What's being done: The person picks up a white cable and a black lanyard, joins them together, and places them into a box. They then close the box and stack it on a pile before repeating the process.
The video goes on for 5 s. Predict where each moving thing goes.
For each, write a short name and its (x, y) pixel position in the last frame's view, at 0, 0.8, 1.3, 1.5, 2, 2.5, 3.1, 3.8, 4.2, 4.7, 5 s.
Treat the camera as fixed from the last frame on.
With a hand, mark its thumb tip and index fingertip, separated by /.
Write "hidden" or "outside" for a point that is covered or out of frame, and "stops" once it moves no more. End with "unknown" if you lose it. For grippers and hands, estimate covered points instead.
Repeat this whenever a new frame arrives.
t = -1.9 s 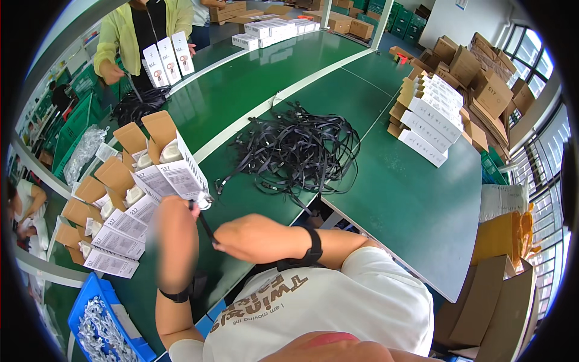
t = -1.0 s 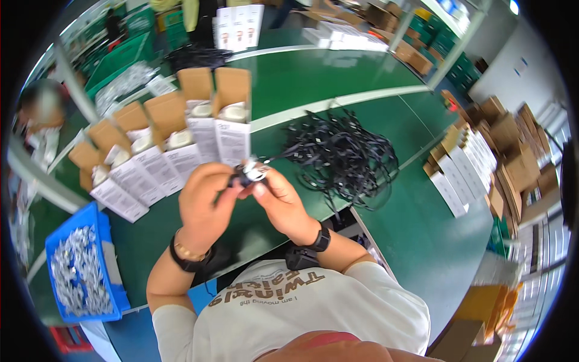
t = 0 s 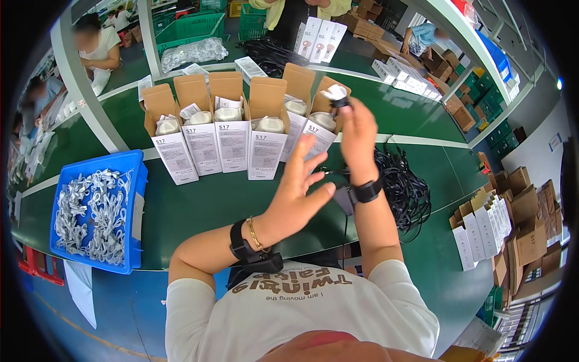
white cable and black lanyard bundle: (337, 98) (339, 193) (355, 167) (361, 165) (357, 186) hidden hidden hidden hidden hidden hidden
open white S17 box: (315, 131) (346, 166) (338, 181) (342, 182) (354, 182) (358, 182) (353, 175) (377, 184) (397, 199) (456, 240) (453, 246)
left hand: (330, 190)/(308, 134) (334, 185)/(345, 138) (342, 190)/(328, 146) (344, 192)/(331, 144) (345, 208)/(363, 162) (342, 205)/(355, 156) (338, 194)/(339, 150) (338, 211)/(334, 147) (324, 186)/(332, 132) (302, 155)/(308, 119) (311, 171)/(321, 139)
right hand: (335, 116)/(336, 107) (351, 191)/(346, 179) (366, 172)/(363, 162) (368, 176)/(365, 166) (368, 188)/(366, 187) (358, 216)/(357, 187) (337, 211)/(357, 170) (333, 207)/(361, 173) (373, 213)/(395, 193) (455, 237)/(467, 228) (390, 189)/(392, 183)

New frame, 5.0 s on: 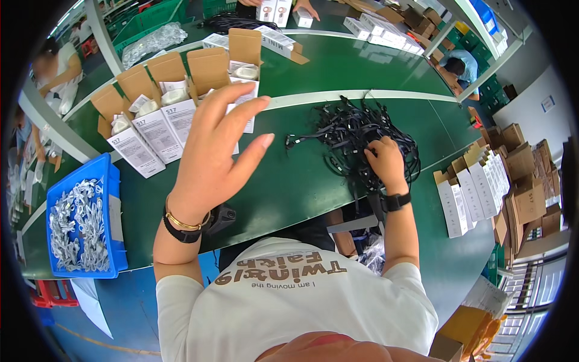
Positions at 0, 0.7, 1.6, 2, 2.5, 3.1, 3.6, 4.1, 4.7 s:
black lanyard: hidden (358, 159) (255, 154) (297, 137) (320, 132) (316, 156) (318, 152) (294, 147) (260, 178)
coiled white cable: hidden hidden hidden hidden hidden hidden hidden (94, 153) (252, 150)
left hand: (261, 139)/(264, 102) (311, 183)/(329, 168) (243, 130)/(244, 120) (271, 141)/(271, 136) (274, 142)/(281, 128) (209, 187)/(208, 177) (107, 205)/(100, 203) (93, 171)/(91, 168) (245, 165)/(242, 156)
right hand: (372, 147)/(374, 140) (413, 156)/(398, 130) (331, 152)/(333, 134) (343, 143)/(339, 143) (386, 135)/(392, 121) (337, 124)/(319, 133) (330, 145)/(317, 138) (300, 150)/(292, 141) (271, 185)/(266, 175)

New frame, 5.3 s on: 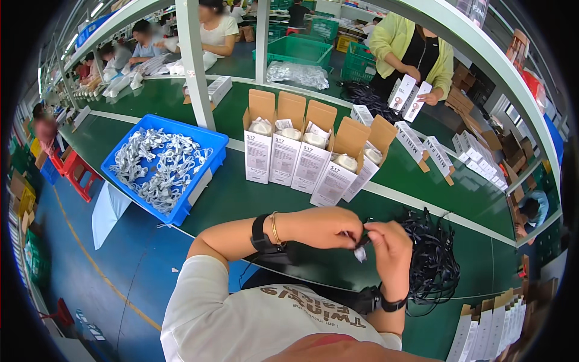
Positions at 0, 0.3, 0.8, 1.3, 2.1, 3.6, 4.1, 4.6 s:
open white S17 box: (338, 174) (338, 174) (345, 166) (365, 198) (372, 211) (426, 265) (479, 323) (472, 333)
black lanyard: (365, 235) (367, 203) (360, 144) (350, 217) (373, 216) hidden hidden hidden
coiled white cable: (360, 252) (376, 204) (362, 140) (349, 213) (374, 209) hidden hidden hidden
left hand: (350, 231)/(348, 226) (356, 216)/(359, 204) (343, 179)/(344, 152) (350, 213)/(369, 168) (359, 232)/(376, 185) (297, 328)/(356, 309) (254, 335)/(297, 351) (239, 336)/(299, 345)
right hand: (368, 235)/(369, 223) (362, 217)/(360, 204) (366, 151)/(367, 139) (358, 223)/(358, 209) (376, 224)/(382, 214) (394, 270)/(438, 244) (472, 330)/(494, 321) (405, 239)/(407, 228)

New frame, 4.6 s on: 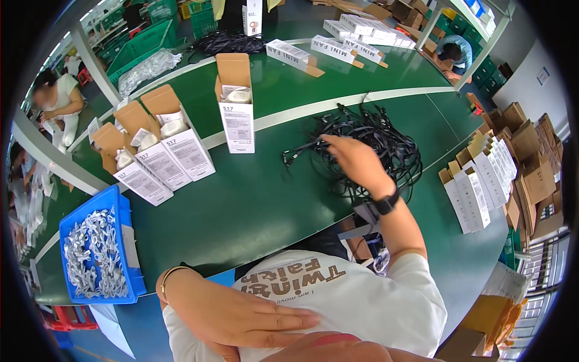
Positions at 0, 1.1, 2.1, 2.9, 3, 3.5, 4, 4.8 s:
black lanyard: hidden (261, 169) (250, 195) (307, 164) (310, 170) (312, 154) (98, 162) (271, 198)
pile of black lanyards: (373, 152) (373, 152) (373, 152) (373, 152) (373, 152) (373, 152) (341, 166) (344, 158)
left hand: (246, 361)/(298, 335) (242, 183)/(247, 172) (210, 177)/(216, 172) (245, 174)/(245, 179) (244, 179)/(243, 184) (266, 170)/(264, 180) (100, 156)/(105, 155) (265, 178)/(269, 192)
right hand: (336, 150)/(331, 137) (282, 183)/(275, 163) (271, 191)/(255, 164) (385, 142)/(382, 132) (398, 139)/(389, 124) (381, 124)/(419, 97) (351, 174)/(338, 157) (278, 193)/(273, 180)

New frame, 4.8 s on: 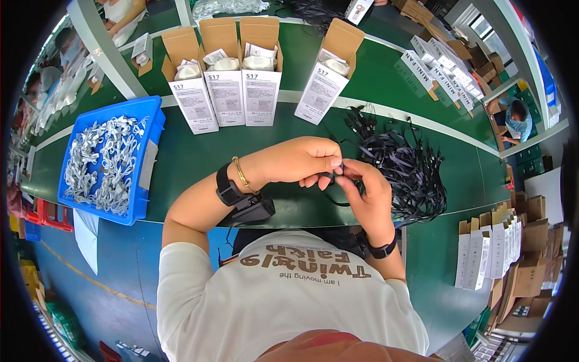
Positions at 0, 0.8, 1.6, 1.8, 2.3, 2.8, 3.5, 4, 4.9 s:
black lanyard: (335, 179) (340, 170) (350, 166) (374, 169) (354, 176) (356, 172) (309, 154) (308, 150) (299, 145)
coiled white cable: hidden hidden hidden hidden hidden hidden (309, 140) (309, 164) (291, 147)
left hand: (339, 157)/(334, 172) (337, 156)/(333, 170) (332, 148)/(332, 150) (337, 160)/(334, 161) (142, 117)/(140, 115) (126, 135)/(121, 131) (306, 144)/(310, 127) (299, 164)/(298, 157) (289, 150)/(286, 146)
right hand: (342, 177)/(345, 163) (354, 173)/(359, 168) (368, 180)/(360, 179) (414, 160)/(400, 163) (382, 149)/(374, 148) (372, 149)/(366, 135) (306, 143)/(304, 136) (305, 150)/(305, 139) (306, 145)/(303, 136)

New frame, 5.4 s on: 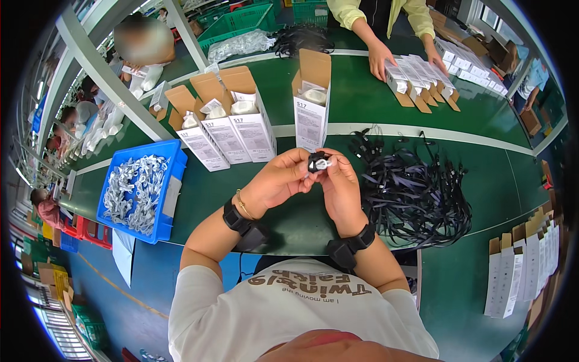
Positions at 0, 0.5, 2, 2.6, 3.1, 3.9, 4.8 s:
open white S17 box: (311, 110) (311, 110) (302, 173) (298, 178) (301, 178) (314, 155) (504, 277)
black lanyard: (316, 162) (344, 154) (301, 182) (301, 190) (301, 192) hidden hidden
coiled white cable: (322, 164) (351, 153) (299, 176) hidden hidden hidden hidden
left hand: (306, 165)/(311, 165) (335, 162)/(332, 155) (301, 196)/(285, 148) (307, 201)/(287, 152) (308, 201)/(285, 152) (319, 191)/(307, 150) (347, 226)/(368, 189)
right hand: (329, 159)/(316, 153) (347, 160)/(338, 141) (315, 194)/(311, 179) (307, 186)/(307, 176) (314, 200)/(315, 190) (323, 231)/(371, 184) (502, 294)/(524, 276)

